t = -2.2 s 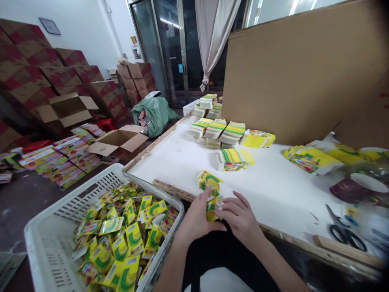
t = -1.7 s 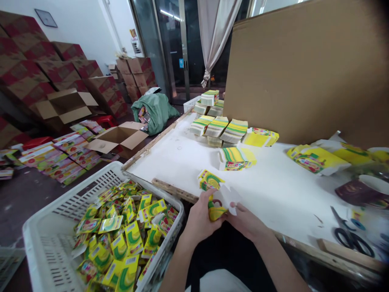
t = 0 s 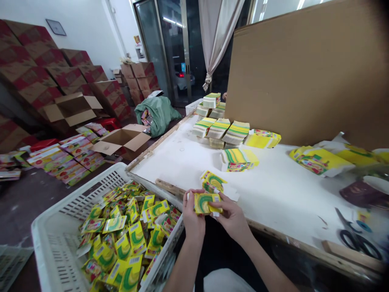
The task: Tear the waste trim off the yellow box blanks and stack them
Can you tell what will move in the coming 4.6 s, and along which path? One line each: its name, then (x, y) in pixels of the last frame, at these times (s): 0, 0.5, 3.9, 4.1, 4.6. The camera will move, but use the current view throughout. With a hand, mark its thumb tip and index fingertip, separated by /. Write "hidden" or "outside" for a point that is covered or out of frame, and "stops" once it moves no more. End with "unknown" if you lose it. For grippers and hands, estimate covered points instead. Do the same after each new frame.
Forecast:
yellow box blank: (213, 181) (214, 182) (218, 207) (222, 208) (225, 213)
left hand: (193, 192)/(195, 192) (165, 187)/(152, 184) (231, 226)/(220, 192) (234, 222)/(224, 197) (229, 227)/(225, 198)
right hand: (213, 214)/(210, 204) (222, 191)/(221, 186) unknown

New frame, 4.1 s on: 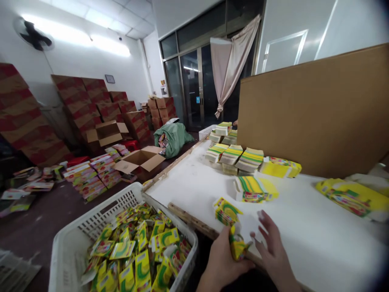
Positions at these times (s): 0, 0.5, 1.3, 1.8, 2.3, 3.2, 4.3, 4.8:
yellow box blank: (238, 244) (242, 253) (225, 236) (222, 239) (214, 239) (155, 218) hidden hidden
yellow box blank: (227, 210) (227, 210) (227, 210) (227, 210) (227, 210) (227, 211) (222, 234) (232, 238)
left hand: (254, 266)/(240, 232) (248, 273)/(241, 233) (220, 227)/(214, 215) (206, 227)/(209, 225) (197, 224)/(205, 223) unknown
right hand: (254, 236)/(258, 216) (243, 240)/(239, 222) (239, 251)/(231, 231) (237, 242)/(241, 219) (229, 259)/(218, 244) (240, 226)/(233, 215) (240, 262)/(237, 247) (240, 243)/(239, 237)

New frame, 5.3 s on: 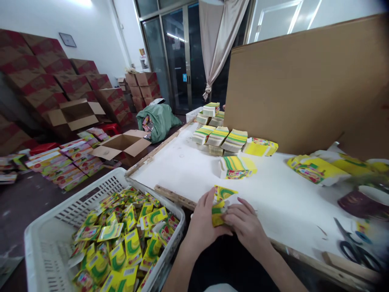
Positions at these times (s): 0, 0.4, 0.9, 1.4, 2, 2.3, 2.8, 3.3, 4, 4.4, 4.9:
yellow box blank: (219, 213) (226, 221) (223, 216) (217, 206) (205, 211) (156, 201) (153, 204) stops
yellow box blank: (226, 193) (226, 193) (226, 193) (226, 193) (226, 193) (226, 195) (222, 194) (205, 212) (223, 198) (224, 213) (233, 225)
left hand: (228, 228)/(216, 194) (234, 234)/(227, 202) (225, 227)/(217, 198) (214, 209)/(195, 191) (191, 202)/(196, 202) (163, 196)/(155, 197) (200, 202)/(193, 194) (200, 202)/(203, 201) (216, 212)/(202, 193) (222, 229)/(220, 207) (232, 238)/(234, 213)
right hand: (233, 217)/(224, 216) (227, 208)/(223, 196) (229, 222)/(220, 201) (230, 216)/(223, 203) (215, 224)/(209, 212) (236, 205)/(235, 192) (233, 208)/(234, 199) (212, 226)/(213, 214) (235, 211)/(229, 211) (238, 212)/(247, 193) (234, 215)/(225, 199)

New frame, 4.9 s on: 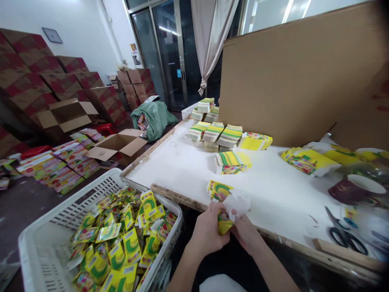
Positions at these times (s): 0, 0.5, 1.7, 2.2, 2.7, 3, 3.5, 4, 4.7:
yellow box blank: (227, 220) (210, 201) hidden hidden hidden hidden hidden hidden hidden
yellow box blank: (219, 189) (219, 189) (212, 195) (206, 206) (211, 204) (217, 209) (222, 217) (218, 213) (207, 207)
left hand: (227, 231)/(228, 208) (204, 201)/(194, 188) (209, 203)/(205, 193) (194, 203)/(199, 196) (214, 212)/(199, 186) (221, 223)/(215, 201) (225, 229)/(223, 205) (222, 228)/(220, 207) (194, 198)/(192, 192)
right hand: (228, 210)/(220, 195) (223, 213)/(220, 197) (222, 209)/(225, 196) (209, 219)/(210, 209) (228, 207)/(219, 205) (225, 209)/(229, 189) (229, 202)/(217, 198) (215, 219)/(215, 195) (218, 218)/(214, 202)

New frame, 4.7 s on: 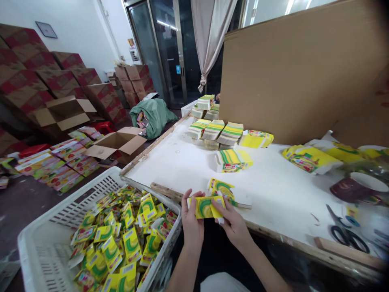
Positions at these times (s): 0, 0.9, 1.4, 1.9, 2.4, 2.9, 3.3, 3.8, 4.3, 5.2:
yellow box blank: (208, 207) (148, 249) stops
yellow box blank: (221, 188) (222, 189) (193, 209) (213, 206) (215, 210) (222, 217) (220, 209) (212, 206) (209, 207) (138, 196)
left hand: (194, 198)/(192, 191) (167, 192)/(158, 187) (190, 195)/(196, 196) (204, 201)/(203, 196) (220, 225)/(216, 201) (225, 229)/(222, 205) (222, 219)/(216, 200) (212, 216)/(209, 199) (214, 218)/(208, 199) (197, 203)/(190, 193)
right hand: (219, 218)/(215, 201) (233, 198)/(231, 188) (202, 233)/(204, 208) (222, 208)/(220, 206) (229, 212)/(234, 190) (221, 212)/(219, 192) (227, 215)/(224, 195) (217, 212)/(216, 198) (219, 211)/(212, 202) (234, 200)/(231, 187)

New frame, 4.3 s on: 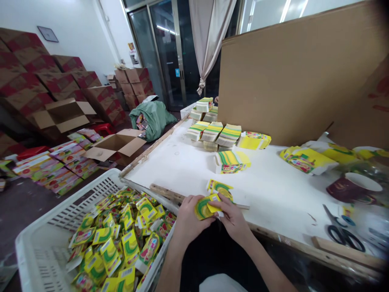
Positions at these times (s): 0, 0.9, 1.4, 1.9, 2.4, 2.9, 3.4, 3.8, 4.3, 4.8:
yellow box blank: (207, 207) (138, 197) hidden hidden hidden hidden hidden hidden hidden hidden
yellow box blank: (219, 188) (221, 190) (198, 209) (212, 216) (212, 206) (222, 217) (222, 219) (224, 218) (225, 220) (235, 203)
left hand: (212, 218)/(207, 200) (196, 204)/(189, 194) (194, 194)/(200, 197) (206, 202)/(206, 198) (219, 213)/(203, 185) (227, 227)/(226, 200) (176, 199)/(194, 181) (171, 196)/(192, 180) (198, 205)/(194, 184) (205, 205)/(193, 187)
right hand: (218, 212)/(211, 203) (232, 201)/(230, 188) (206, 230)/(208, 203) (217, 213)/(214, 203) (229, 208)/(219, 205) (224, 205)/(216, 196) (234, 202)/(230, 191) (236, 204)/(233, 192) (237, 206)/(234, 194) (242, 196)/(240, 188)

